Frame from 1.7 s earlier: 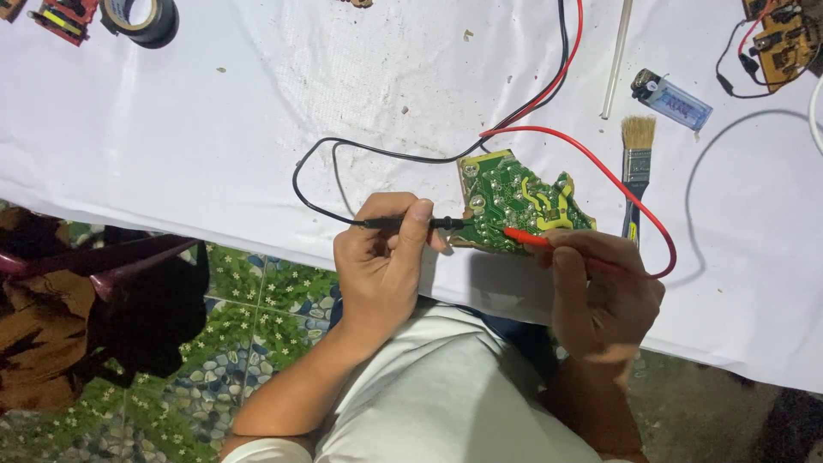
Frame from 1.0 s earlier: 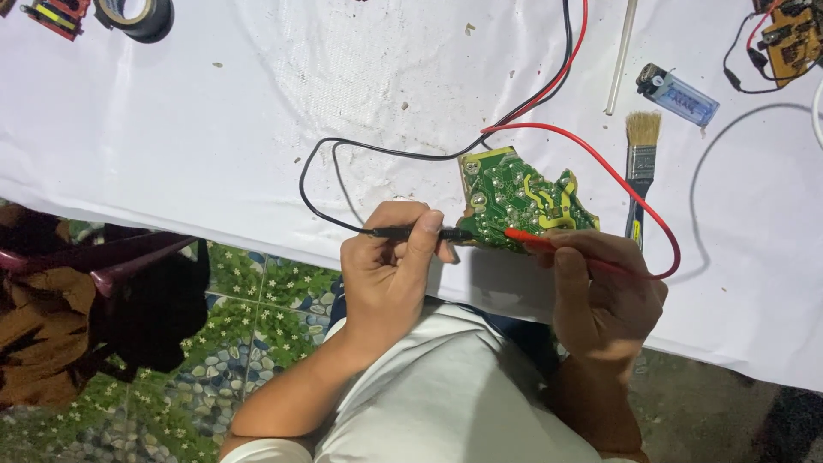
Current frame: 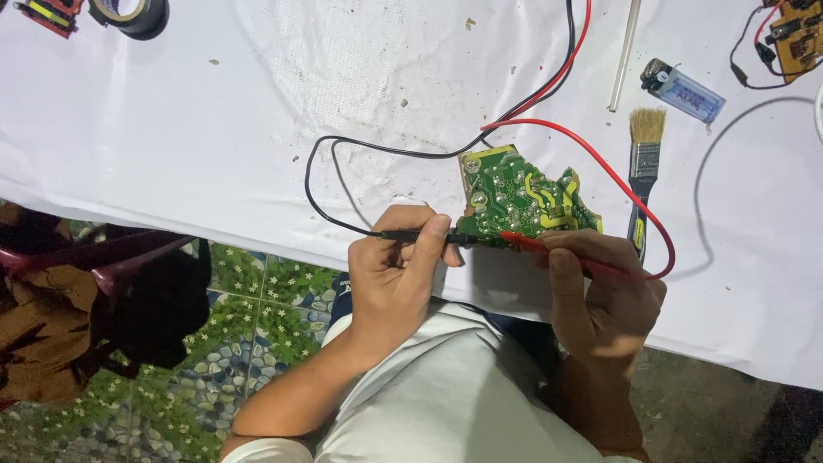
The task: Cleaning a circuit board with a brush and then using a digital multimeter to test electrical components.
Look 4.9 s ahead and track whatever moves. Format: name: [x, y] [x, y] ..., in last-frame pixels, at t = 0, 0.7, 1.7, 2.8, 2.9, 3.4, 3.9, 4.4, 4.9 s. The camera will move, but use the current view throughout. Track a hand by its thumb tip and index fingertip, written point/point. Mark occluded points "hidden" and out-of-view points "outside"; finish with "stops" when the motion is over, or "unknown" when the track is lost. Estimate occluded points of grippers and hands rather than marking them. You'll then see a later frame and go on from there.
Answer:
black multimeter probe: [423, 235] [423, 229] [420, 224] [405, 214] [404, 210] [407, 204] [409, 205] [409, 227] [412, 232]
red multimeter probe: [563, 255] [563, 248] [563, 241] [563, 232] [561, 230] [558, 228] [557, 232] [552, 249] [548, 247]
left hand: [441, 224]/[449, 242] [437, 212]/[446, 224] [436, 207]/[443, 218] [419, 191]/[429, 204] [416, 189]/[427, 200] [420, 182]/[430, 192] [423, 181]/[433, 192] [420, 213]/[427, 220] [426, 216]/[435, 228]
right hand: [564, 249]/[557, 242] [569, 249]/[559, 240] [571, 239]/[557, 229] [564, 233]/[546, 219] [559, 230]/[549, 216] [555, 227]/[545, 210] [554, 228]/[543, 214] [554, 247]/[546, 235] [551, 248]/[540, 236]

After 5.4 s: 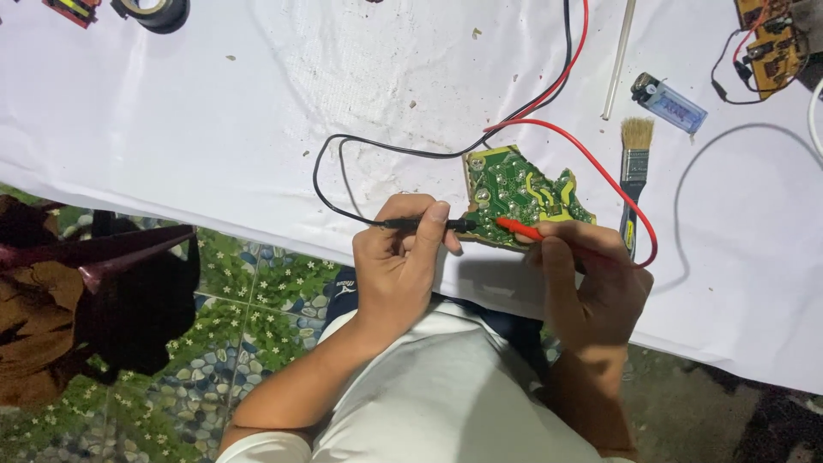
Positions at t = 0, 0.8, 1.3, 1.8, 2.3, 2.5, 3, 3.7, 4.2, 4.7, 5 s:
black multimeter probe: [426, 225] [462, 237] [463, 236] [486, 249] stops
red multimeter probe: [554, 240] [736, 282] [657, 276] [637, 298] [624, 292] [623, 290] [617, 287] [606, 286] [610, 286] stops
left hand: [440, 207]/[447, 221] [482, 227]/[483, 231] [486, 220]/[491, 231] [511, 237]/[514, 247] stops
right hand: [552, 241]/[545, 231] [764, 274]/[731, 278] [687, 273]/[665, 274] [676, 307]/[642, 295] [640, 298]/[624, 292] [635, 291]/[599, 290] [631, 282]/[581, 285] [609, 286]/[596, 279] [620, 289]/[605, 282] [625, 288]/[612, 285] [629, 286]/[611, 284]

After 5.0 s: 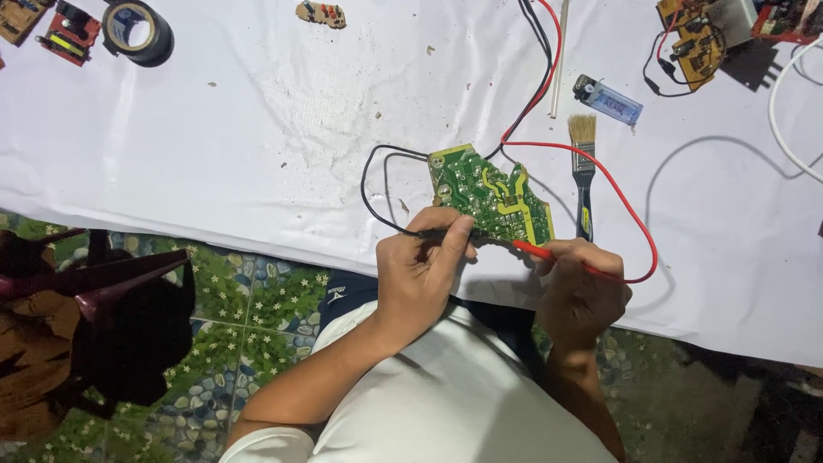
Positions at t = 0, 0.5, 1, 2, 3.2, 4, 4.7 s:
black multimeter probe: [446, 234] [445, 235] [447, 233] [442, 233] [446, 228] [415, 243] [418, 242]
red multimeter probe: [563, 260] [563, 260] [561, 253] [560, 253] [561, 236] [550, 246] [550, 246]
left hand: [466, 222]/[471, 232] [466, 222]/[469, 231] [469, 223]/[471, 231] [464, 221]/[469, 231] [483, 213]/[470, 226] [436, 209]/[425, 238] [438, 210]/[430, 238]
right hand: [576, 260]/[562, 260] [576, 260]/[563, 259] [571, 252]/[558, 250] [568, 251]/[558, 250] [566, 230]/[556, 224] [555, 241]/[548, 237] [551, 240]/[545, 237]

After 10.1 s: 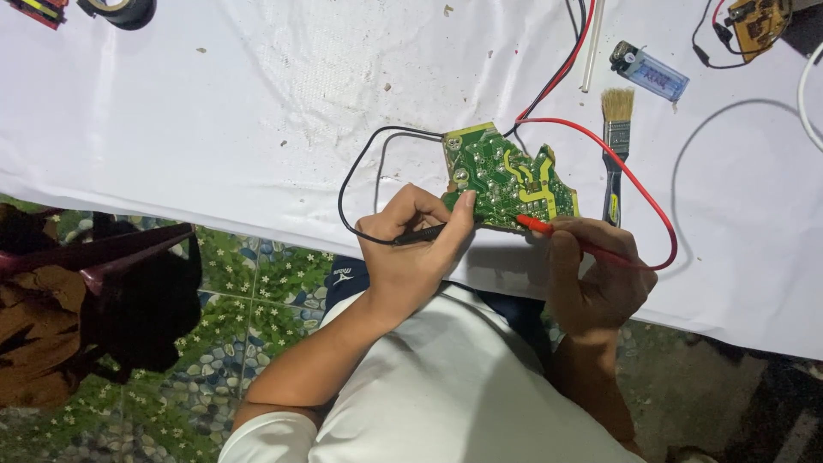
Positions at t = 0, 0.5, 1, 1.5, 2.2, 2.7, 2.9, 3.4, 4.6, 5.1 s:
black multimeter probe: [432, 231] [427, 233] [431, 232] [428, 233] [422, 205] [430, 190] stops
red multimeter probe: [574, 242] [574, 241] [575, 242] [580, 242] [600, 182] [587, 188] [581, 189] stops
left hand: [471, 197]/[451, 227] [452, 194]/[440, 230] [459, 195]/[447, 228] [453, 196]/[442, 229] [447, 161]/[436, 203] [456, 146]/[445, 186] stops
right hand: [564, 236]/[565, 228] [564, 235]/[560, 229] [561, 234]/[563, 227] [573, 233]/[568, 231] [592, 166]/[585, 169] [579, 169]/[574, 172] [575, 177]/[569, 174] stops

